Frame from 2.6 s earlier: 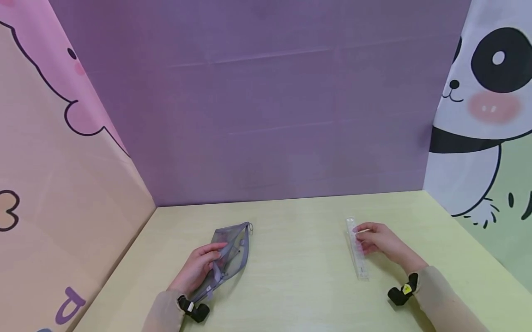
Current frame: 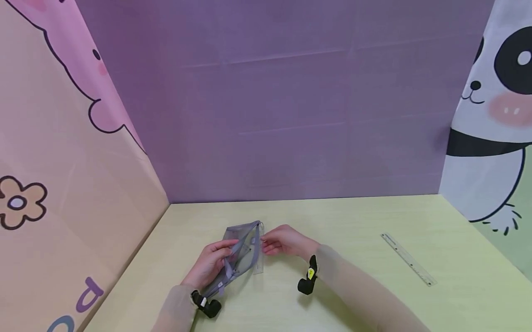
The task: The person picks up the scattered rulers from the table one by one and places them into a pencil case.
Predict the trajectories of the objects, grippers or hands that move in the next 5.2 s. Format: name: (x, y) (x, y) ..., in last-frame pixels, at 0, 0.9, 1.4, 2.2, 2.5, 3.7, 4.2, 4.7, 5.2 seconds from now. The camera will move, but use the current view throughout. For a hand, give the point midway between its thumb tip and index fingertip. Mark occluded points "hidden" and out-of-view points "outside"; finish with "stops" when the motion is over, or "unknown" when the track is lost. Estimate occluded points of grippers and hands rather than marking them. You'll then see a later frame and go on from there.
clear plastic ruler: (258, 249) (244, 253) hidden hidden hidden hidden hidden hidden hidden
clear ruler with black marks: (408, 259) (408, 259) (408, 259) (408, 259) (408, 259) (393, 256) (393, 255) (393, 255) (388, 256)
right hand: (254, 239) (242, 242) (242, 244) (329, 227) (360, 227) (385, 240) (378, 244) (376, 245) (370, 241)

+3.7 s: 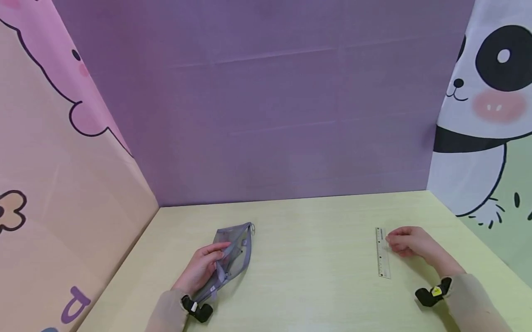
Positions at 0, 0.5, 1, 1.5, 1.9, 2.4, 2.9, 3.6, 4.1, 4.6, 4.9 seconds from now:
clear ruler with black marks: (383, 253) (383, 252) (383, 253) (378, 253) (374, 259) (373, 264) (376, 257) (375, 245) (377, 244) (375, 242) (372, 240)
right hand: (375, 237) (369, 242) (367, 242) (361, 238) (358, 237) (354, 236) (359, 229) (363, 225) (368, 223) (365, 222) (360, 220)

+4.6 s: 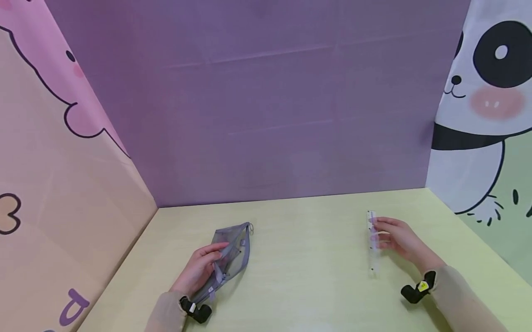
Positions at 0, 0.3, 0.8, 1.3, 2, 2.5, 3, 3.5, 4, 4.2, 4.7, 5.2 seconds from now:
clear ruler with black marks: (373, 241) (370, 239) (364, 237) (347, 240) (324, 243) (307, 244) (286, 246) (270, 248) (258, 250) (251, 250) (241, 252) (234, 255)
right hand: (363, 221) (359, 219) (352, 217) (335, 221) (311, 225) (294, 227) (273, 228) (259, 231) (247, 236) (244, 237) (236, 236) (232, 238)

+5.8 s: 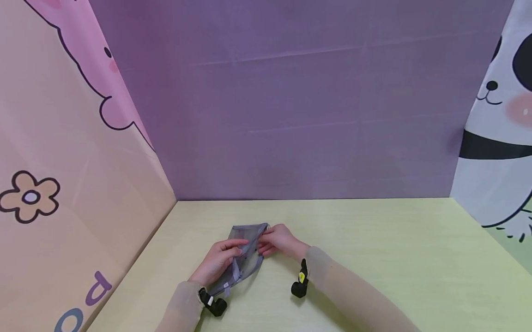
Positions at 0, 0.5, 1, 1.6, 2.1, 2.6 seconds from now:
left hand: (239, 244) (240, 244) (240, 245) (245, 248) (253, 258) (256, 267)
right hand: (251, 238) (252, 238) (262, 236) (273, 233) (288, 229) (299, 227)

